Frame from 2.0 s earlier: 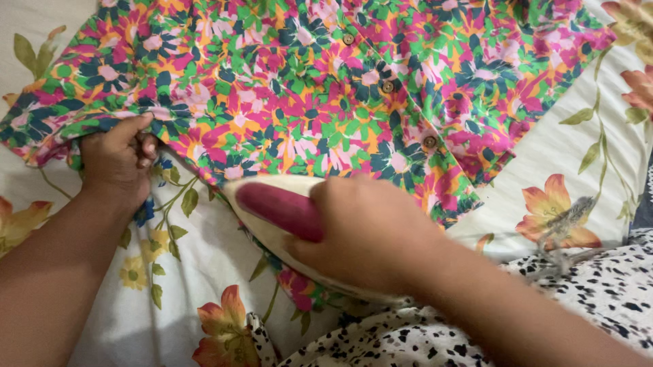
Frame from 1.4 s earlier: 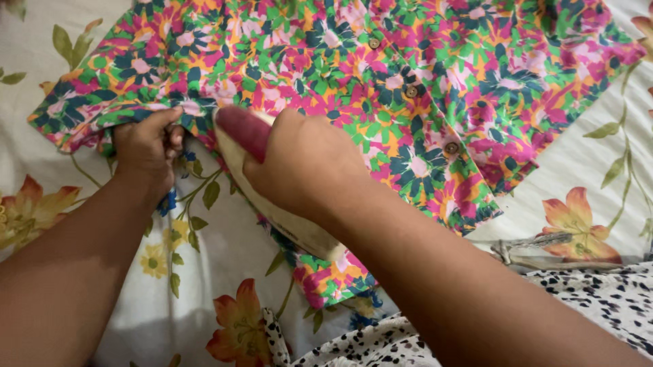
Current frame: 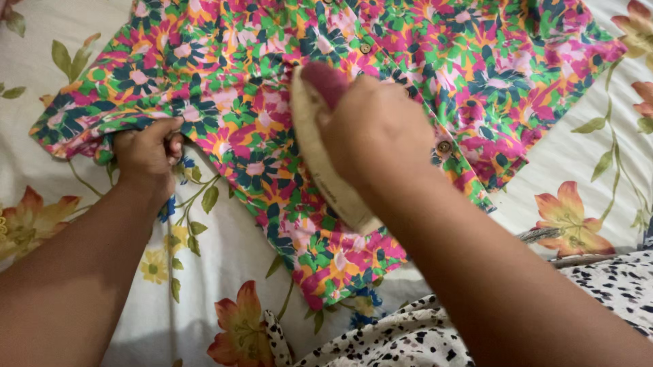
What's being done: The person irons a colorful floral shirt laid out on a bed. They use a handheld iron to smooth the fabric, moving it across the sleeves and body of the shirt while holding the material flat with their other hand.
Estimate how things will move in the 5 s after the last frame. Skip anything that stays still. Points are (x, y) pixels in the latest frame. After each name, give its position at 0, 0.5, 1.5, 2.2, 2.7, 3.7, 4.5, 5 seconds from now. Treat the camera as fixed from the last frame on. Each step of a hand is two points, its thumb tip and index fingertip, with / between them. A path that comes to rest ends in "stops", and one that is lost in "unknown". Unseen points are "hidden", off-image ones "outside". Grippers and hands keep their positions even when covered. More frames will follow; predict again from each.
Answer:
cream iron with maroon handle: (347, 145) (408, 178) (416, 221) (346, 264) (310, 236) (350, 282) (423, 213) (414, 231)
colorful floral shirt: (332, 87) (345, 89) (355, 96) (348, 98) (345, 101) (346, 100) (351, 99) (356, 100)
left hand: (178, 119)/(165, 118) (179, 118)/(167, 122) (184, 120)/(172, 122) (170, 115)/(161, 118) (173, 115)/(161, 116) (174, 116)/(164, 122) (181, 112)/(175, 122) (270, 238)/(251, 223)
right hand: (323, 108)/(362, 108) (378, 136)/(429, 138) (391, 205)/(413, 212) (324, 300)/(342, 270) (288, 234)/(311, 216) (354, 320)/(359, 299) (413, 215)/(423, 203) (413, 245)/(420, 224)

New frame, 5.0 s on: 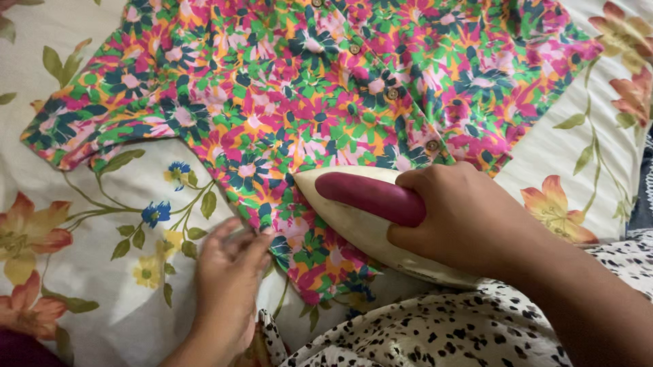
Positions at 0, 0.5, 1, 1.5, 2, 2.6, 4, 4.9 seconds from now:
cream iron with maroon handle: (396, 219) (391, 214) (365, 234) (394, 167) (415, 192) (379, 146) (371, 139) (404, 212)
colorful floral shirt: (333, 97) (333, 97) (344, 97) (344, 90) (338, 97) (347, 86) (351, 94) (351, 94)
left hand: (261, 236)/(241, 223) (294, 272)/(302, 284) (308, 286)/(300, 289) (317, 305)/(314, 310) (269, 223)/(269, 219) (274, 195)/(275, 194) (276, 194)/(270, 156) (271, 195)/(270, 158)
right hand: (396, 232)/(402, 212) (388, 225)/(394, 205) (368, 250)/(370, 234) (381, 147)/(413, 136) (398, 173)/(437, 153) (350, 108)/(390, 123) (355, 83)/(363, 98) (394, 164)/(400, 195)

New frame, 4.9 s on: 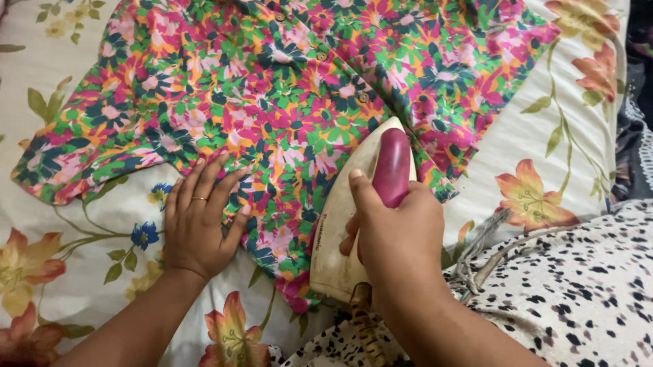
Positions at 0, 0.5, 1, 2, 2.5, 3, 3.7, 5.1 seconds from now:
cream iron with maroon handle: (369, 214) (356, 217) (328, 167) (296, 181) (282, 191) (301, 249) (268, 224) (279, 237)
left hand: (246, 207)/(241, 170) (246, 206)/(240, 169) (247, 205)/(237, 163) (248, 209)/(218, 156) (235, 200)/(216, 153) (210, 222)/(195, 178) (203, 221)/(184, 174) (203, 225)/(184, 180)
right hand: (354, 167)/(365, 197) (326, 181)/(338, 198) (294, 132)/(338, 111) (263, 156)/(287, 142) (250, 168)/(272, 154) (275, 248)/(292, 230) (239, 214)/(259, 195) (271, 257)/(282, 234)

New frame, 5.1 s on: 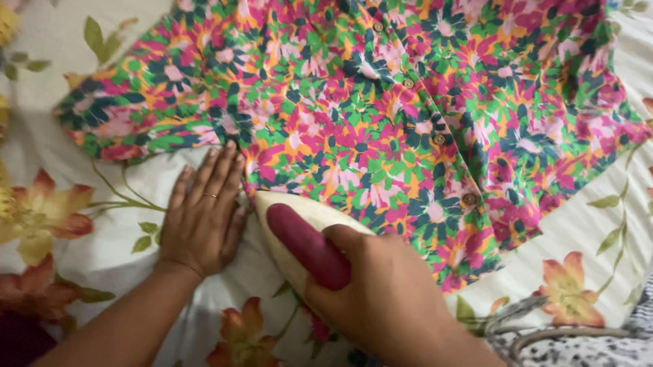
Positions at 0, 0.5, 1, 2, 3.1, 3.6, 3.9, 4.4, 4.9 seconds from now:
cream iron with maroon handle: (321, 260) (324, 279) (319, 249) (323, 218) (321, 278) (334, 251) (382, 206) (398, 231) (407, 213)
left hand: (240, 209)/(237, 159) (241, 214)/(234, 166) (232, 194)/(225, 143) (229, 263)/(231, 212) stops
right hand: (311, 279)/(323, 256) (311, 309)/(322, 267) (306, 261)/(319, 225) (299, 198)/(330, 206) (309, 283)/(341, 272) (321, 241)/(362, 235) (366, 176)/(401, 176) (392, 205)/(431, 214) (396, 185)/(433, 187)

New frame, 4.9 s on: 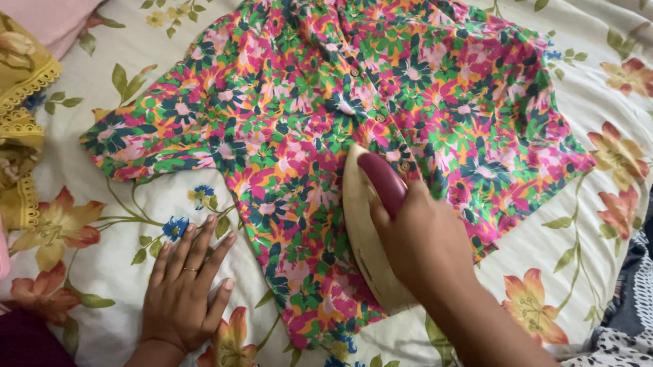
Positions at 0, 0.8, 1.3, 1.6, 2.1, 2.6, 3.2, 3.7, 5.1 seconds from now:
cream iron with maroon handle: (388, 224) (384, 259) (368, 210) (384, 205) (381, 203) (329, 257) (368, 268) (311, 211) (290, 244)
left hand: (230, 281)/(231, 232) (228, 283)/(214, 228) (231, 281)/(216, 226) (232, 280)/(215, 227) (230, 281)/(215, 226) (230, 282)/(214, 227) (229, 281)/(214, 226) (232, 280)/(216, 225) (228, 278)/(212, 223)
right hand: (375, 200)/(409, 201) (368, 240)/(400, 240) (353, 181)/(396, 175) (372, 172)/(412, 175) (367, 173)/(394, 180) (317, 242)/(344, 239) (352, 260)/(387, 250) (290, 193)/(314, 185) (273, 232)/(299, 221)

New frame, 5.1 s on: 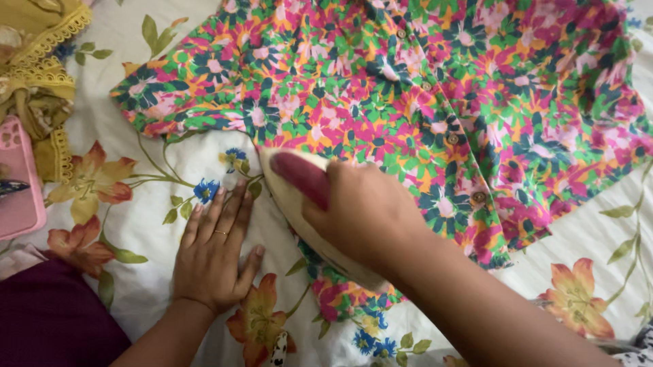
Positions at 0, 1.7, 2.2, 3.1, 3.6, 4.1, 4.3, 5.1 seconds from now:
cream iron with maroon handle: (332, 214) hidden outside stops
colorful floral shirt: (393, 114) (393, 114) (393, 114) (437, 175) (439, 179) (440, 175) (430, 177) (455, 189)
left hand: (260, 248)/(245, 193) (261, 252)/(249, 197) (259, 242)/(249, 199) (394, 356)/(393, 337) (285, 216)/(280, 202) (215, 184)/(196, 196) (190, 200)/(201, 213) (235, 213)/(234, 216)
right hand: (310, 203)/(335, 194) (566, 179)/(589, 155) (479, 265)/(451, 228) (591, 312)/(586, 302) (591, 308)/(564, 296) (404, 288)/(395, 221) (412, 291)/(405, 231) (339, 299)/(312, 270)

